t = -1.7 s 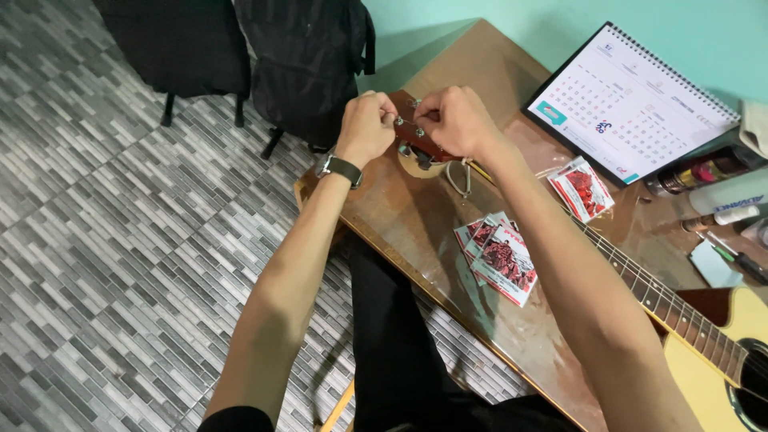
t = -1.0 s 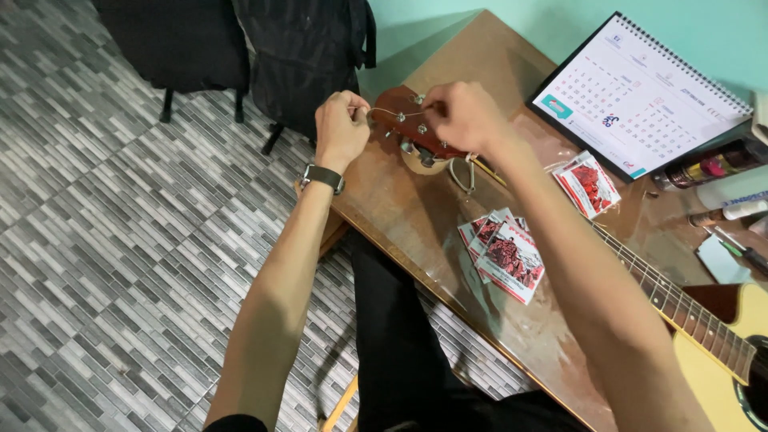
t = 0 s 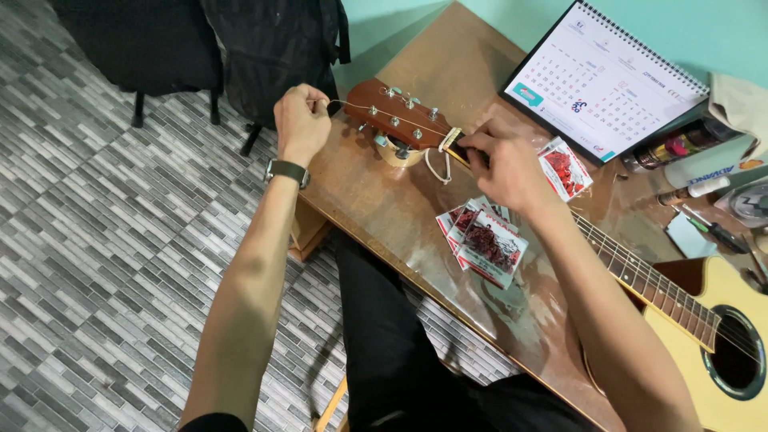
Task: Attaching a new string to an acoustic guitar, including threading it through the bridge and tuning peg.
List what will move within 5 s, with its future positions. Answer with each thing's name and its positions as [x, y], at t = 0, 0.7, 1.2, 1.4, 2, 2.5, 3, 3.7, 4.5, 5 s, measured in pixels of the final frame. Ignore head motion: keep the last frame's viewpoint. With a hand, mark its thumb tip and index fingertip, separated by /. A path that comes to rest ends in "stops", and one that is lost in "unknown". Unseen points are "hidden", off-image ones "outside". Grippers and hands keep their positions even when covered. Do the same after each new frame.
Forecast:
thin bronze guitar string: [397, 118] [394, 117] [397, 113] [397, 112] [396, 108] [398, 112] [399, 107] [403, 107] [405, 107] [402, 100]
left hand: [322, 105]/[328, 104] [339, 156]/[341, 151] [356, 122]/[368, 136] [374, 133]/[361, 120] [368, 130]/[362, 129] [369, 128]/[361, 134] [363, 123]/[363, 121] [370, 126]/[359, 130] [370, 130]/[359, 123] [363, 122]/[359, 126]
right hand: [471, 152]/[460, 143] [366, 146]/[354, 140] [365, 188]/[363, 187] [365, 187]/[364, 188] [365, 193]/[366, 188] [364, 194]/[367, 188] [370, 187]/[368, 178] [400, 175]/[387, 169] stops

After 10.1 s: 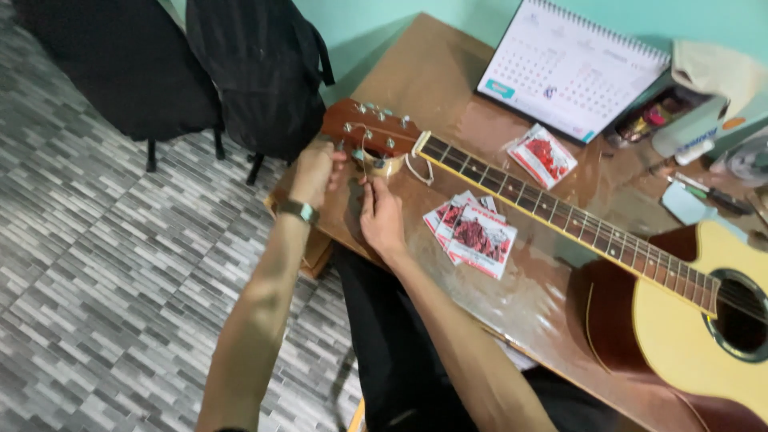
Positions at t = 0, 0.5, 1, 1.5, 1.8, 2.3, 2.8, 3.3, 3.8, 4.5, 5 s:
right hand: [369, 188]/[359, 189] [368, 183]/[359, 178] [352, 196]/[357, 186] [354, 197]/[356, 192] [353, 198]/[355, 193] [353, 199]/[354, 193] [354, 200]/[355, 195] [484, 164]/[482, 160] [465, 225]/[469, 220] [446, 264]/[447, 259] [480, 169]/[479, 163]

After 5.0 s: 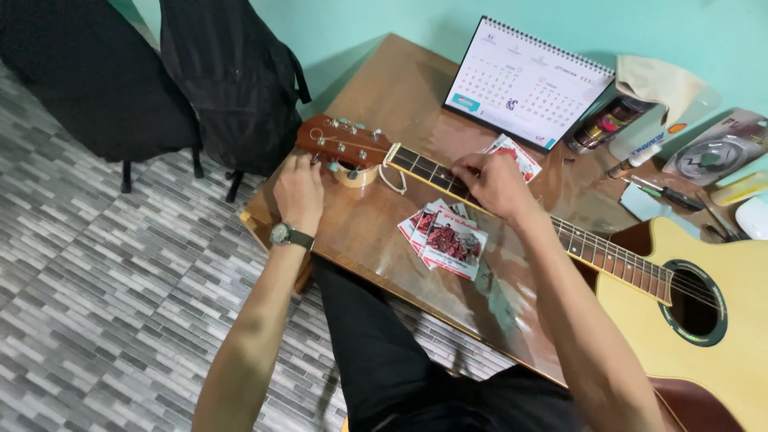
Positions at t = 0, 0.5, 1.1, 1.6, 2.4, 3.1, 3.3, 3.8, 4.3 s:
right hand: [452, 172]/[451, 166] [452, 163]/[453, 163] [447, 178]/[451, 174] [444, 177]/[450, 174] [443, 195]/[431, 178] [444, 192]/[433, 177] [446, 195]/[440, 176] [443, 174]/[443, 163] [425, 198]/[437, 156]

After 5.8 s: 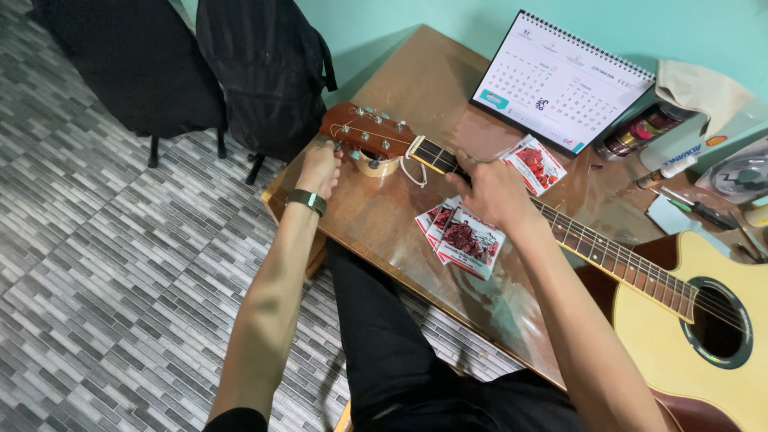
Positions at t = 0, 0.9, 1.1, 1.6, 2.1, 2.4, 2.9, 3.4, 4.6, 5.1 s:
thin bronze guitar string: [365, 132] [363, 132] [364, 132] [363, 135] [361, 132] [345, 132] stops
left hand: [329, 141]/[341, 155] [325, 122]/[328, 131] [330, 125]/[333, 137] [333, 128]/[325, 134] [330, 135]/[332, 130] [336, 133]/[328, 130] [325, 106]/[329, 101] [328, 123]/[309, 102] [327, 115]/[325, 104] [330, 131]/[329, 132]
right hand: [452, 178]/[457, 159] [446, 181]/[455, 156] [400, 158]/[397, 138] [329, 153]/[327, 137] [347, 140]/[344, 125] [341, 112]/[359, 56] [332, 118]/[327, 110] [341, 123]/[330, 120] [341, 119]/[338, 115] [341, 127]/[331, 126]

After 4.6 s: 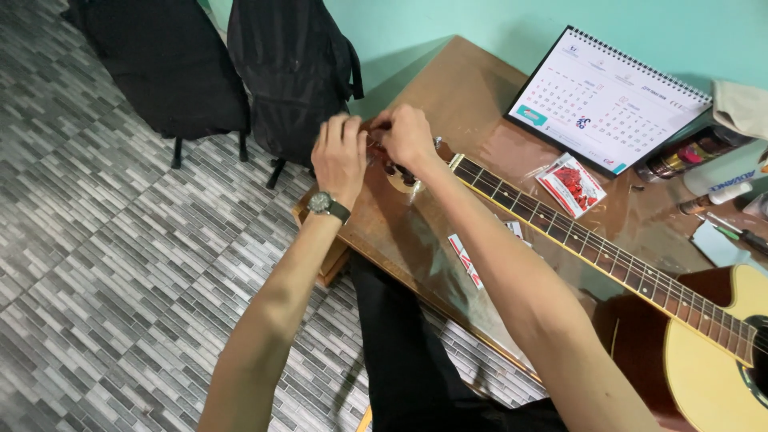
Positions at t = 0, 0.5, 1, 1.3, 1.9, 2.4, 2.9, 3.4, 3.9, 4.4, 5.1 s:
left hand: [360, 129]/[360, 120] [360, 144]/[358, 144] [363, 151]/[367, 138] [374, 143]/[368, 137] [361, 146]/[364, 136] [359, 133]/[361, 121] [357, 132]/[350, 126] [363, 136]/[350, 129] [350, 129]/[346, 127] [355, 146]/[350, 129] [362, 137]/[355, 127]
right hand: [373, 133]/[369, 128] [372, 141]/[362, 140] [372, 137]/[362, 134] [372, 138]/[361, 134] [369, 134]/[364, 130] [374, 136]/[365, 131] [375, 135]/[366, 136] [370, 135]/[363, 130] [363, 131]/[354, 127] [364, 129]/[359, 126] [373, 125]/[364, 120]

